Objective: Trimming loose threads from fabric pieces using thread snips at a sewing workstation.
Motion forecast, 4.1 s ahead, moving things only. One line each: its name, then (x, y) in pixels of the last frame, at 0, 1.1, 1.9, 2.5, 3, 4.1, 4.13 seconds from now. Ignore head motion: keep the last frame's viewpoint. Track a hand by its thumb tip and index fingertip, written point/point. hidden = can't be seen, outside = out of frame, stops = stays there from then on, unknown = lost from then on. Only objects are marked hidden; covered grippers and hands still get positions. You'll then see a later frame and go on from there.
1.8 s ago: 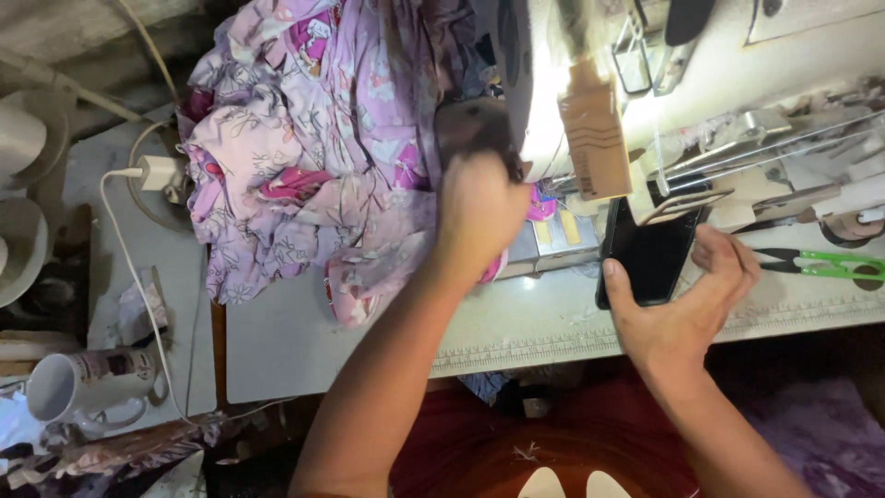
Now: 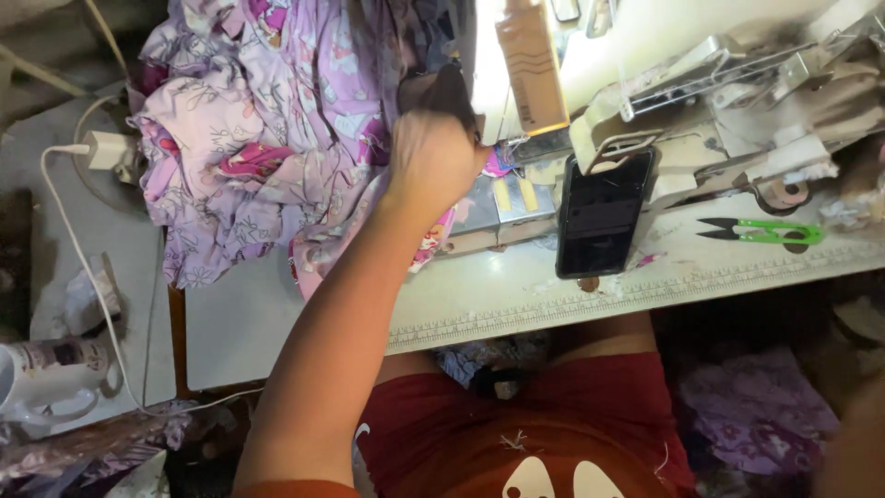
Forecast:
green thread snips: (762, 232) (681, 265) (485, 262) (469, 363) (508, 299) (528, 303) (529, 305)
pink cartoon-print garment: (353, 249) (345, 242) (322, 247) (352, 247) (381, 248) (361, 259) (360, 259)
left hand: (482, 147)/(461, 151) (427, 208)/(416, 227) (398, 248)/(412, 250) (438, 317)/(443, 300) (461, 298)/(457, 295) (476, 326)/(467, 318) (475, 323)/(467, 315)
right hand: (844, 294)/(822, 292) (649, 261)/(677, 204) (425, 286)/(449, 218) (419, 339)/(421, 328) (492, 308)/(510, 289) (495, 300)/(508, 281) (491, 302)/(506, 281)

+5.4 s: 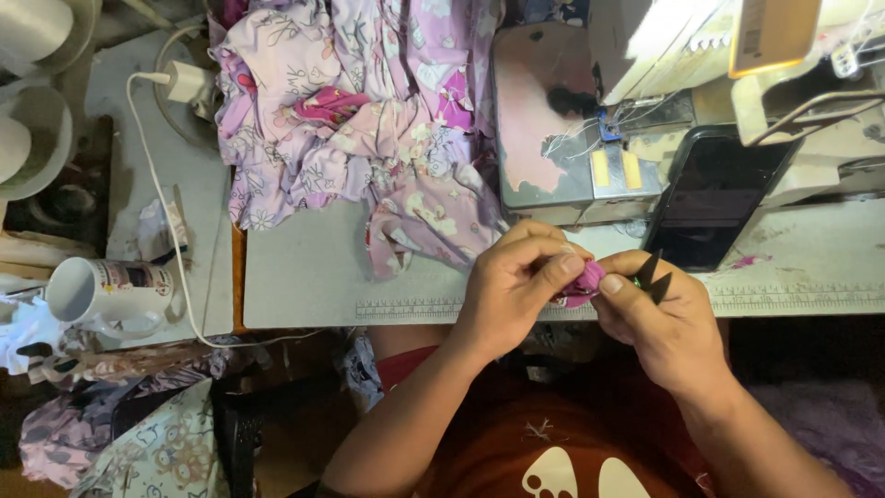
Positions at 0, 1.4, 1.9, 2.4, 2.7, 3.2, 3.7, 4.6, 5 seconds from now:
green thread snips: (644, 286) (822, 235) (834, 239) (846, 243) stops
pink cartoon-print garment: (449, 228) (446, 246) (646, 404) (569, 377) (482, 277) (501, 306) (495, 281) (497, 287) (508, 301)
left hand: (574, 250)/(576, 245) (314, 233)/(313, 224) (613, 451)/(567, 385) (399, 271)/(399, 243) (566, 303)/(544, 299) (511, 287)/(505, 308) (542, 319)/(548, 286) (514, 319)/(521, 315) (496, 330)/(507, 326)
right hand: (605, 277)/(587, 281) (744, 297)/(738, 268) (676, 424)/(584, 360) (712, 372)/(697, 360) (614, 342)/(621, 346) (583, 292)/(597, 323) (598, 323)/(576, 296) (578, 332)/(577, 314) (598, 340)/(593, 325)

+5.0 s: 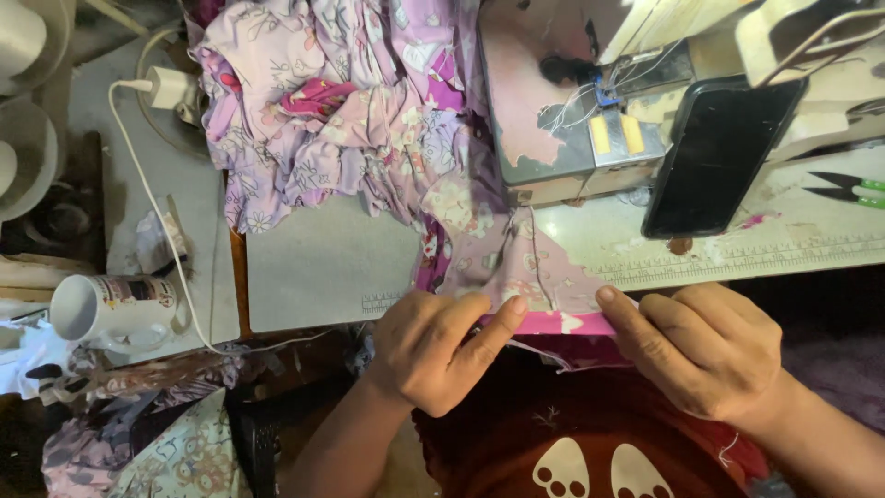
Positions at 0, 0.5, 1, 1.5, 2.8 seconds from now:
pink cartoon-print garment: (519, 277) (542, 231) (554, 204) (560, 201) (525, 173)
left hand: (508, 307)/(520, 301) (568, 66)/(545, 86) (578, 63)/(586, 32) (561, 62)/(563, 2) (446, 193)/(452, 210)
right hand: (615, 309)/(609, 293) (610, 175)/(591, 211) (622, 215)/(603, 234) (626, 233)/(615, 247) (669, 181)/(750, 161)

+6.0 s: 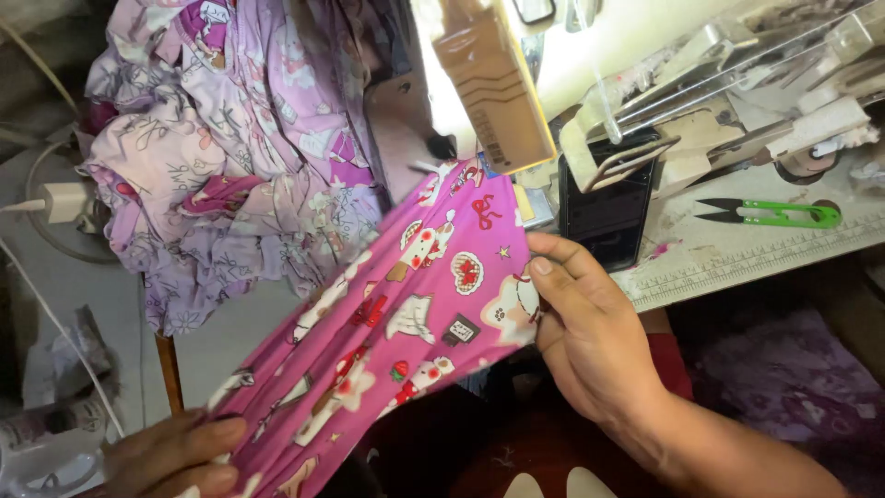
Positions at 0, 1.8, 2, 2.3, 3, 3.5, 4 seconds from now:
pink cartoon-print garment: (401, 311) (408, 316) (427, 309) (441, 311) (426, 299) (425, 323) (422, 317)
right hand: (539, 265)/(529, 244) (520, 273)/(506, 289) (518, 265)/(506, 283) (517, 257)/(504, 274) (517, 250)/(499, 269) (519, 252)/(508, 281) (520, 256)/(506, 273)

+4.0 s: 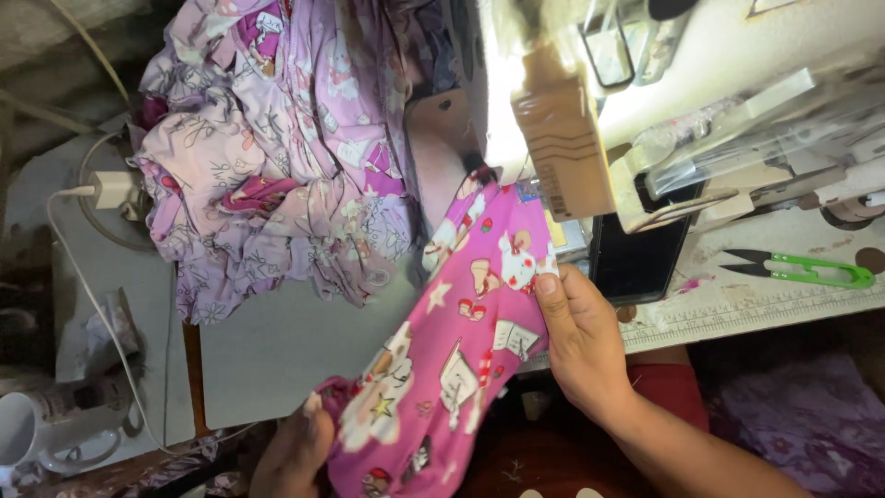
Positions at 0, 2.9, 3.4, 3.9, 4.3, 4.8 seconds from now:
green thread snips: (796, 268) (796, 268) (807, 219) (583, 302) (477, 287) (544, 355)
pink cartoon-print garment: (442, 332) (472, 238) (426, 288) (424, 293) (399, 290) (394, 308)
left hand: (299, 388)/(363, 382) (463, 160)/(449, 155) (393, 223)/(396, 214) (447, 292)/(438, 267) (452, 294)/(447, 282) (459, 350)/(454, 366)

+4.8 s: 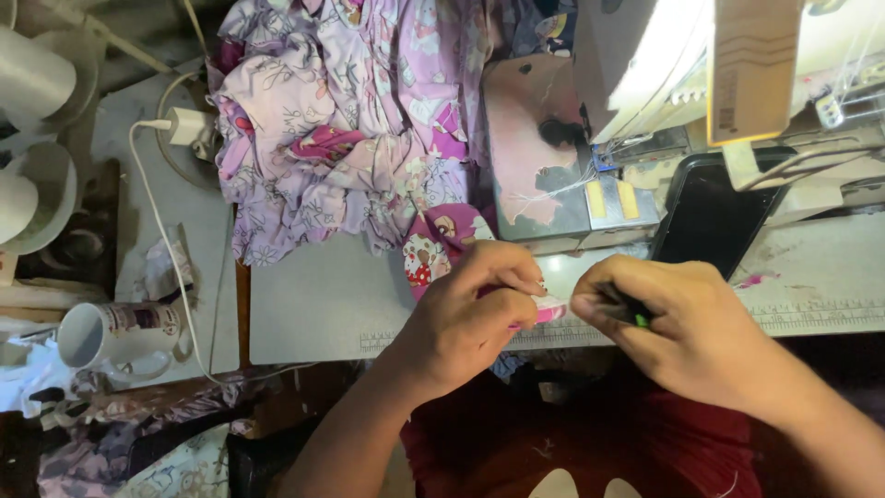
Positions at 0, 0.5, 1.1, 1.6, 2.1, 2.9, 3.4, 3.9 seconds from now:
green thread snips: (633, 311) (630, 310) (610, 335) (609, 335) (619, 335) (627, 327) (802, 342) (804, 253)
pink cartoon-print garment: (463, 260) (457, 262) (464, 267) (479, 282) (478, 282) (463, 275) (497, 293) (498, 296)
left hand: (535, 303)/(533, 315) (542, 310)/(576, 292) (533, 319)/(540, 272) (529, 295)/(521, 243) (536, 304)/(525, 253) (557, 323)/(555, 268) (555, 389)/(556, 388) (383, 259)/(389, 262)
right hand: (586, 314)/(585, 314) (595, 315)/(591, 295) (557, 324)/(560, 317) (579, 340)/(595, 301) (582, 327)/(591, 311) (590, 333)/(597, 307) (743, 319)/(763, 316) (702, 318)/(698, 319)

